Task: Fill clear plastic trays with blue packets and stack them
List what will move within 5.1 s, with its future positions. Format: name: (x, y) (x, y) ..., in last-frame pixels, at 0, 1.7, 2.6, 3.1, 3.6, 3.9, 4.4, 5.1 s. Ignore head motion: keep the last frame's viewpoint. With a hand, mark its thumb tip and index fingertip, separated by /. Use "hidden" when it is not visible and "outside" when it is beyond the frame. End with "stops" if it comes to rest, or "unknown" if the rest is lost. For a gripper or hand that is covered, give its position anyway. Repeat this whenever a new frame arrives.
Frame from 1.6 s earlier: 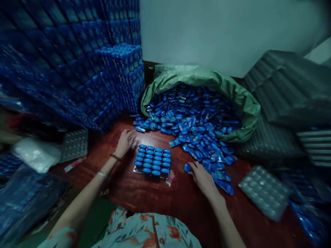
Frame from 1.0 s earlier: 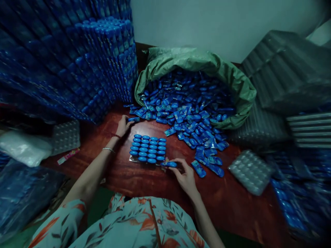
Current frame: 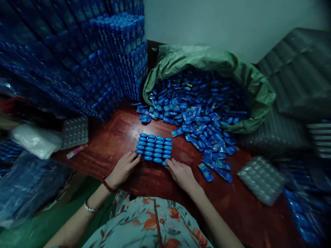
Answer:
clear tray filled with blue packets: (154, 149) (147, 110) (120, 10) (117, 4) stops
blue packet: (166, 163) (169, 117) hidden hidden hidden hidden hidden hidden
blue packet: (139, 156) (131, 124) hidden hidden hidden hidden hidden hidden
pile of loose blue packets: (201, 129) (201, 129) (201, 129) (201, 129) (201, 129) (201, 129) (193, 120) (185, 127)
left hand: (136, 161)/(143, 157) (135, 117)/(116, 101) (137, 35)/outside (142, 82)/(124, 70) (133, 97)/(120, 88) (137, 116)/(133, 111) (154, 120)/(153, 117) (151, 110)/(150, 107)
right hand: (168, 166)/(165, 160) (166, 115)/(169, 101) unknown

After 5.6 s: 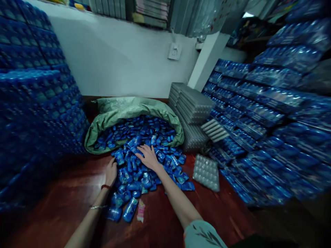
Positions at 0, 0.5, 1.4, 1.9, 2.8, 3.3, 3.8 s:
pile of loose blue packets: (142, 172) (145, 170) (147, 168) stops
stack of empty clear trays: (206, 172) (205, 171) (198, 173) (118, 212) (76, 240) (51, 247) (62, 246)
clear plastic tray: hidden hidden hidden hidden hidden (73, 212) (17, 223)
left hand: (115, 161)/(116, 155) (125, 214)/(113, 185) (159, 193)/(160, 183) (113, 218)/(124, 209) (86, 233)/(82, 222) (57, 244)/(56, 232) (70, 242)/(69, 228)
right hand: (137, 152)/(138, 146) (213, 177)/(216, 177) (209, 181)/(207, 177) (137, 209)/(135, 200) outside (115, 208)/(114, 214) outside

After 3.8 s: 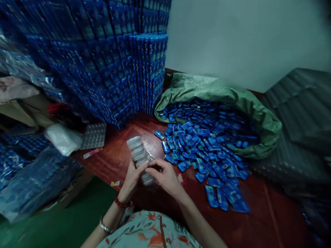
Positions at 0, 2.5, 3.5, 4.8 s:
stack of empty clear trays: (141, 160) (122, 161) hidden (94, 132)
clear plastic tray: hidden (139, 166) (146, 171) (161, 191)
left hand: (146, 161)/(142, 153) (122, 163)/(122, 157) unknown
right hand: (148, 168)/(148, 168) (139, 157)/(138, 161) (160, 166)/(157, 159) (188, 174)/(185, 165)

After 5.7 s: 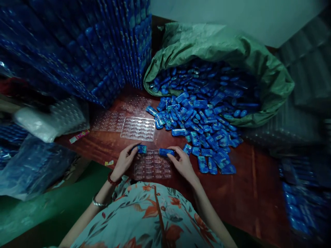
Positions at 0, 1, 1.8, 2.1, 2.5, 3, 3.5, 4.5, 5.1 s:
clear plastic tray: (153, 165) (153, 165) (153, 165) (153, 165) (150, 167) (153, 164) (158, 161) (158, 155) (157, 157)
blue packet: (141, 149) (149, 154) (148, 154) (150, 156) (151, 151) (150, 149) (155, 141) stops
blue packet: (166, 152) (157, 154) (157, 155) (156, 156) (158, 152) (159, 151) (164, 144) stops
blue packet: hidden hidden hidden hidden hidden hidden (184, 152) (180, 153) (166, 153)
left hand: (139, 148)/(139, 141) (143, 157)/(149, 153) (146, 156)/(150, 153) (145, 158)/(150, 158) (145, 153)/(151, 153) (150, 150)/(153, 151) (131, 129)/(125, 123) (149, 147)/(150, 145) (155, 117)/(156, 111)
right hand: (168, 153)/(167, 150) (167, 157)/(159, 152) (162, 157)/(156, 152) (162, 157)/(157, 154) (161, 156)/(156, 152) (162, 157)/(159, 147) (191, 155)/(179, 148) (182, 151)/(183, 147) (171, 157)/(168, 151)

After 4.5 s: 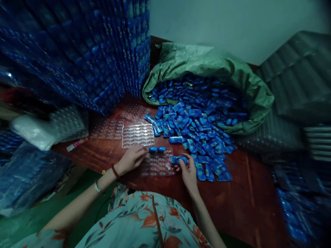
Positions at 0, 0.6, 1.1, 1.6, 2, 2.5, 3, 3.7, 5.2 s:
blue packet: (178, 161) (168, 160) (163, 156) (162, 157) (161, 157) (164, 156) stops
blue packet: hidden (154, 122) (152, 154) (154, 154) stops
blue packet: hidden hidden hidden hidden hidden (165, 122) (180, 145) (161, 160) (164, 160)
blue packet: hidden hidden hidden hidden hidden hidden (158, 125) (137, 153) (155, 158)
left hand: (148, 154)/(149, 153) (154, 125)/(154, 119) (145, 158)/(149, 154) (151, 161)/(156, 161) (149, 151)/(155, 146) (157, 134)/(158, 121) (155, 129)/(158, 121) (129, 155)/(133, 149) (155, 120)/(149, 110)
right hand: (180, 158)/(181, 155) (170, 165)/(166, 158) (167, 161)/(161, 155) (162, 161)/(157, 156) (160, 161)/(157, 152) (163, 129)/(160, 120) (180, 145)/(182, 139) (163, 164)/(158, 160) (183, 156)/(182, 150)

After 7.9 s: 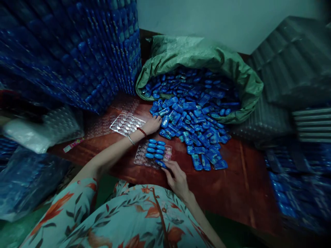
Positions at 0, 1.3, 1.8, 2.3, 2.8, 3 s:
blue packet: (161, 164) (159, 160) stops
blue packet: (159, 119) (148, 157) stops
blue packet: hidden hidden (170, 131) (170, 131) (177, 160) (161, 165)
left hand: (159, 124)/(161, 121) (142, 163)/(150, 157) (145, 162)/(152, 159) (147, 161)/(153, 157) (161, 135)/(160, 133) (161, 136)/(161, 132)
right hand: (166, 169)/(163, 165) (162, 163)/(156, 160) (161, 162)/(156, 158) (172, 136)/(169, 130) (178, 161)/(179, 158) (166, 169)/(165, 164)

